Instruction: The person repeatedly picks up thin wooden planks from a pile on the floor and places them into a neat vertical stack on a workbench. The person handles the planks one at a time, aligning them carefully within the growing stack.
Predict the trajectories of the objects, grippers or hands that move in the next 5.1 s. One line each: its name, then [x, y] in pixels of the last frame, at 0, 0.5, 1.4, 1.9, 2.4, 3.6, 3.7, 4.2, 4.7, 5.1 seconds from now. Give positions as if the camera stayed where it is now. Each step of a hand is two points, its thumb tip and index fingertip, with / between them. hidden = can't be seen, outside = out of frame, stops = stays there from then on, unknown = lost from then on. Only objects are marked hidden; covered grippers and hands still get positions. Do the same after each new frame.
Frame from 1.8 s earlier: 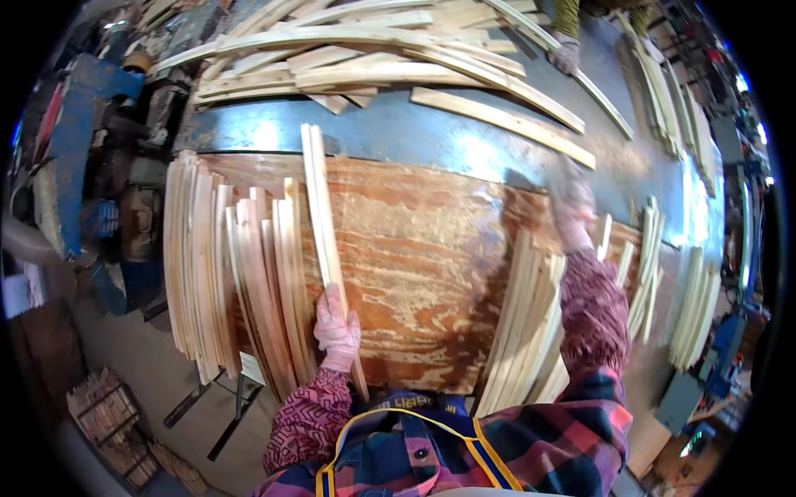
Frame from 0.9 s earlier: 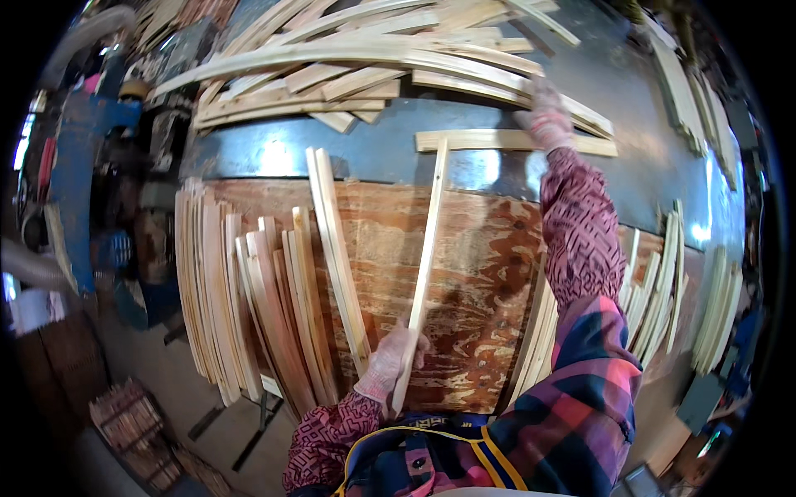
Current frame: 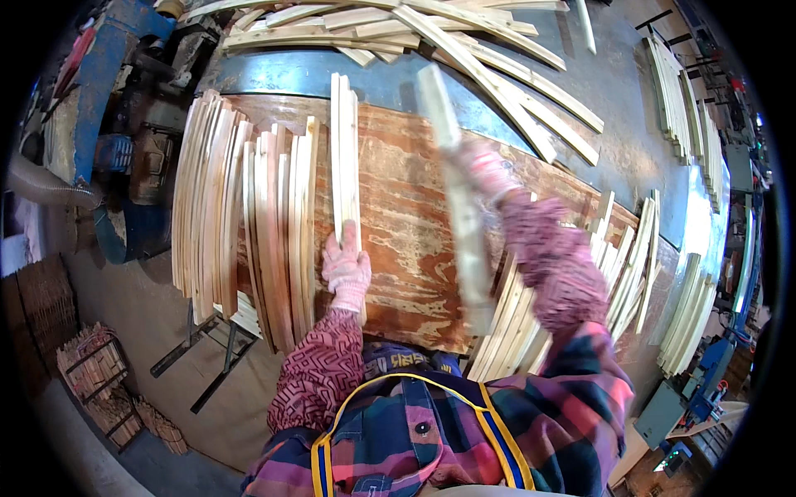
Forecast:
pale wooden plank: [336, 174] [336, 174] [336, 174] [336, 174] [354, 180] [351, 187] stops
pale wooden plank: [345, 180] [345, 180] [345, 180] [345, 180] [367, 185] [360, 193] stops
pale wooden plank: [353, 186] [350, 177] [350, 177] [350, 177] [373, 184] [371, 197] stops
pale wooden plank: [460, 199] [366, 185] [355, 181] [355, 181] [382, 186] [376, 199] stops
pale wooden plank: [479, 77] [558, 63] [475, 121] [363, 161] [377, 180] [383, 200] stops
long curved wooden plank: hidden hidden hidden [470, 29] hidden [408, 55] [432, 80] [642, 174] [652, 271] [652, 271]
pale wooden plank: hidden hidden hidden hidden hidden [503, 96] [503, 96] [503, 96] [503, 96] [473, 91]
pale wooden plank: hidden hidden hidden [410, 26] [468, 70] [523, 94] stops
left hand: [364, 256]/[346, 222] [370, 274]/[349, 243] [462, 203]/[450, 186] [368, 264]/[351, 233] [384, 258]/[377, 227] [326, 273]/[312, 247] [324, 272]/[312, 245] [390, 258]/[367, 219] [380, 260]/[359, 223] [387, 259]/[366, 222]
right hand: [439, 150]/[448, 160] [586, 139]/[591, 126] [459, 236]/[454, 231] [395, 42]/[396, 20] [423, 70]/[406, 41] [492, 117]/[480, 123] [515, 150]/[495, 154] [606, 284]/[606, 269] [591, 199]/[608, 183] [545, 152]/[540, 137]

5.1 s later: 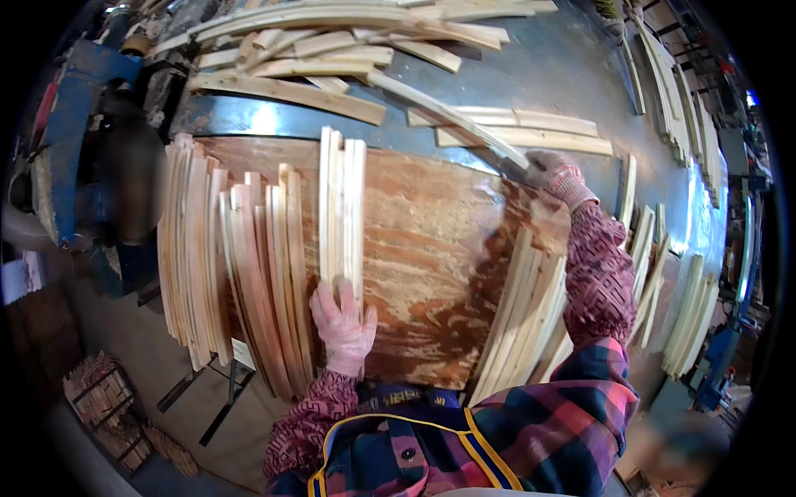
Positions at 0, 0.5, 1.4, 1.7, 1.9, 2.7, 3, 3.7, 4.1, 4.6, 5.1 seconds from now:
pale wooden plank: [450, 116] [391, 215] [362, 248] [362, 248] [362, 248] hidden hidden hidden hidden hidden hidden
pale wooden plank: [504, 118] [513, 116] [426, 281] [419, 309] [412, 320] [238, 387] hidden hidden hidden hidden hidden
pale wooden plank: [525, 138] [530, 138] [447, 284] [455, 288] [448, 284] [280, 158] [181, 367] [240, 346] hidden hidden hidden
bundle of pale wooden planks: hidden hidden hidden hidden hidden hidden [323, 289] [323, 289] [325, 291] [355, 344] [400, 315]
left hand: [372, 306]/[345, 274] [404, 292]/[380, 265] [425, 279]/[418, 254] [417, 292]/[417, 278] [416, 302]/[418, 284] [301, 332]/[305, 293] [232, 385]/[213, 366] [240, 343]/[237, 340] [207, 380]/[199, 380] [341, 342]/[326, 307] [384, 315]/[371, 283]
right hand: [534, 173]/[527, 156] [479, 139]/[469, 109] [437, 323]/[453, 285] [462, 307]/[454, 286] [449, 306]/[446, 282] [368, 271]/[362, 232] [248, 344]/[223, 303] [446, 301]/[447, 288] [350, 296]/[405, 273] [406, 307]/[364, 286] [442, 290]/[447, 279]

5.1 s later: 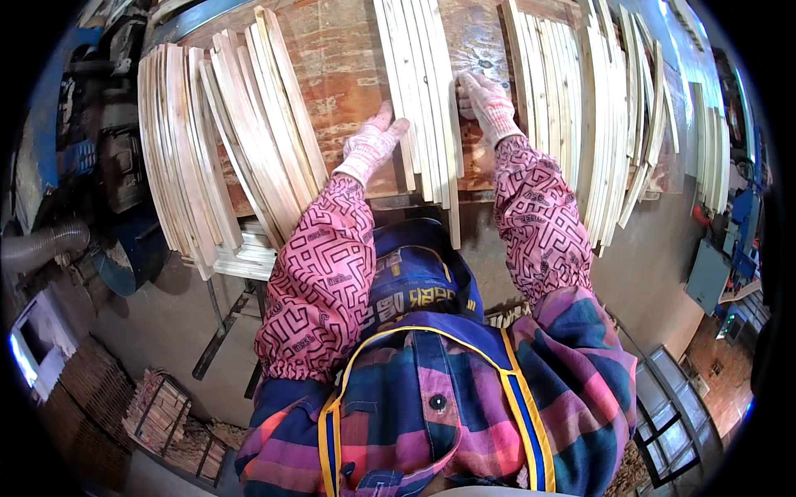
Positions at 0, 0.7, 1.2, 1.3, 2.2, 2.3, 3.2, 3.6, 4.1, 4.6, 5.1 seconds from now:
bundle of pale wooden planks: [423, 99] [532, 78] [572, 105] [571, 98] hidden hidden hidden hidden hidden hidden hidden
tan wooden plank: outside outside outside outside outside outside [314, 46] [301, 81] stops
pale wooden plank: hidden hidden hidden hidden outside outside outside [372, 33] [328, 42] [340, 42] [340, 42]
left hand: [406, 124]/[384, 104] [385, 158]/[373, 141] [416, 155]/[405, 138] [421, 152]/[410, 133] [349, 136]/[312, 126] [338, 90]/[313, 93] [361, 88]/[337, 86] [393, 104]/[347, 75] [371, 103]/[338, 76] [392, 47]/[380, 47] [379, 64]/[374, 62]
right hand: [459, 72]/[461, 75] [506, 120]/[560, 93] [550, 146]/[593, 133] [551, 154]/[597, 139] outside outside outside [366, 27]/[367, 26] outside outside outside

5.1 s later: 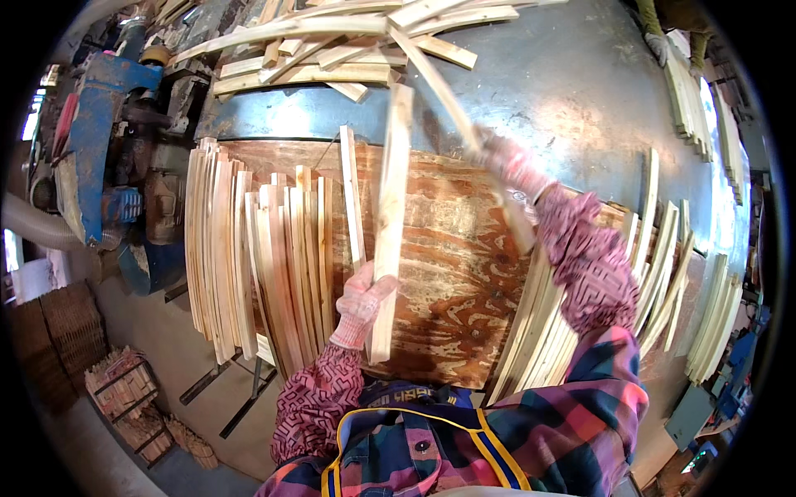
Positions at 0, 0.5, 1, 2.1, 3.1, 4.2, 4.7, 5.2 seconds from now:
pale wooden plank: [391, 224] [329, 259] [329, 262] [329, 262] hidden hidden hidden hidden
pale wooden plank: [466, 130] [424, 249] [385, 222] [370, 233] hidden hidden hidden hidden
pale wooden plank: hidden [369, 47] [398, 40] [399, 207] [335, 231] [336, 240] [349, 282] [360, 269]
pale wooden plank: hidden [473, 8] [473, 8] [482, 167] [466, 267] [403, 262] [398, 278] [397, 278]
left hand: [391, 280]/[390, 267] [347, 316]/[330, 294] [397, 320]/[385, 287] [416, 286]/[419, 269] [348, 306]/[330, 285] [364, 311]/[337, 285] [418, 344]/[398, 322] [387, 339]/[362, 316]
right hand: [464, 147]/[466, 133] [415, 283]/[420, 264] [487, 109]/[505, 75] [467, 258]/[463, 260] [457, 263]/[510, 237] [400, 260]/[428, 209] [400, 277]/[417, 240] [403, 278]/[417, 250]

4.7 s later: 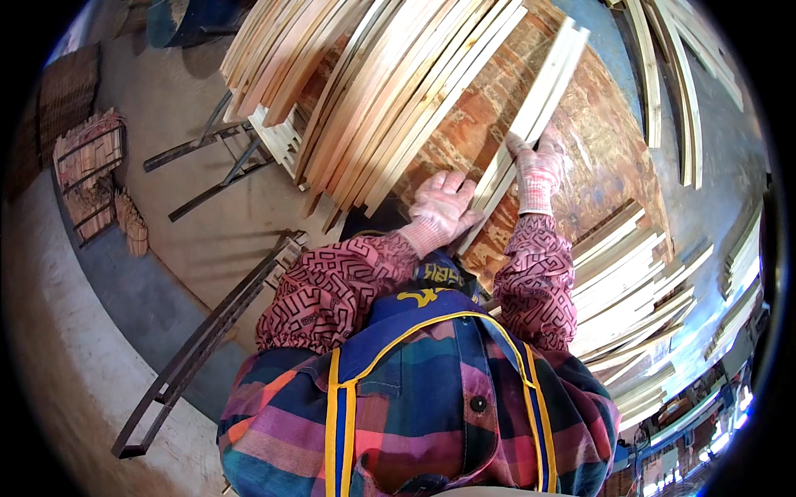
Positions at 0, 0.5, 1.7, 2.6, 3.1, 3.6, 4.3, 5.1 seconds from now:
pale wooden plank: [448, 106] [465, 102] [472, 79] hidden hidden hidden hidden hidden
pale wooden plank: [529, 137] [523, 136] [545, 106] [545, 106] hidden hidden hidden hidden
pale wooden plank: [647, 68] [647, 68] [573, 95] [560, 74] [560, 74] hidden hidden hidden
curved wooden plank: hidden hidden [695, 90] [620, 97] [597, 88] [561, 87] [537, 85] hidden
pale wooden plank: hidden hidden [718, 154] [684, 118] [648, 156] [526, 139] [526, 139] hidden
curved wooden plank: hidden hidden hidden hidden hidden hidden outside [568, 65]
short wooden plank: hidden hidden hidden hidden hidden hidden [718, 108] [723, 148]
left hand: [477, 212]/[468, 177] [440, 187]/[436, 146] [529, 153]/[503, 91] [614, 94]/[608, 130] [582, 145]/[575, 113] [515, 164]/[512, 123] [513, 157]/[518, 105] [571, 115]/[555, 75]
right hand: [508, 137]/[540, 121] [511, 141]/[533, 128] [515, 198]/[522, 189] [690, 180]/[697, 170] [639, 203]/[632, 189] [554, 166]/[574, 153] [669, 177]/[699, 182] [693, 99]/[705, 135]

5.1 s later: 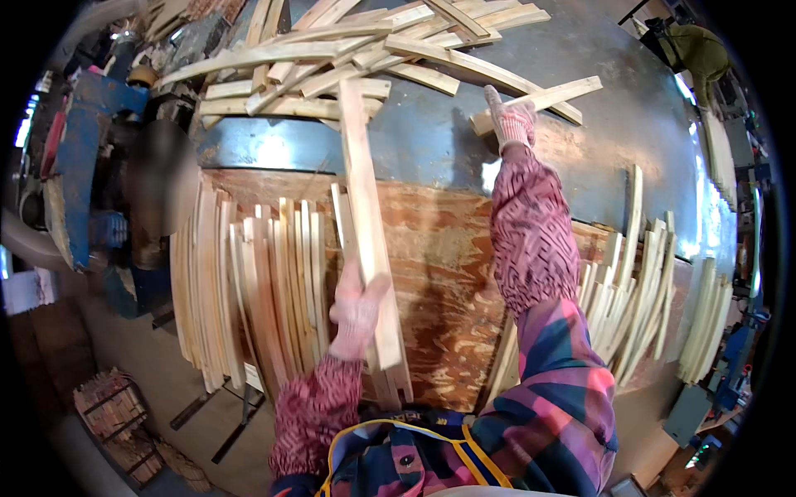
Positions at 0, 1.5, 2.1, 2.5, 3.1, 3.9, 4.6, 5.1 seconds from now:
curved wooden plank: [368, 224] [356, 265] [287, 306] [209, 416] [245, 377] hidden hidden hidden
pale wooden plank: [485, 70] [497, 86] [382, 335] hidden hidden hidden hidden hidden
left hand: [389, 273]/[364, 245] [369, 324]/[356, 301] [292, 366]/[289, 350] [244, 422]/[241, 422] [253, 381]/[251, 380] [409, 370]/[389, 340] [386, 363]/[373, 335] [415, 377]/[398, 348]
right hand: [484, 99]/[525, 107] [526, 109]/[524, 97] [422, 275]/[430, 269] [394, 309]/[431, 278] [414, 320]/[422, 300] [439, 334]/[451, 319] [411, 345]/[445, 320] [422, 348]/[445, 326]

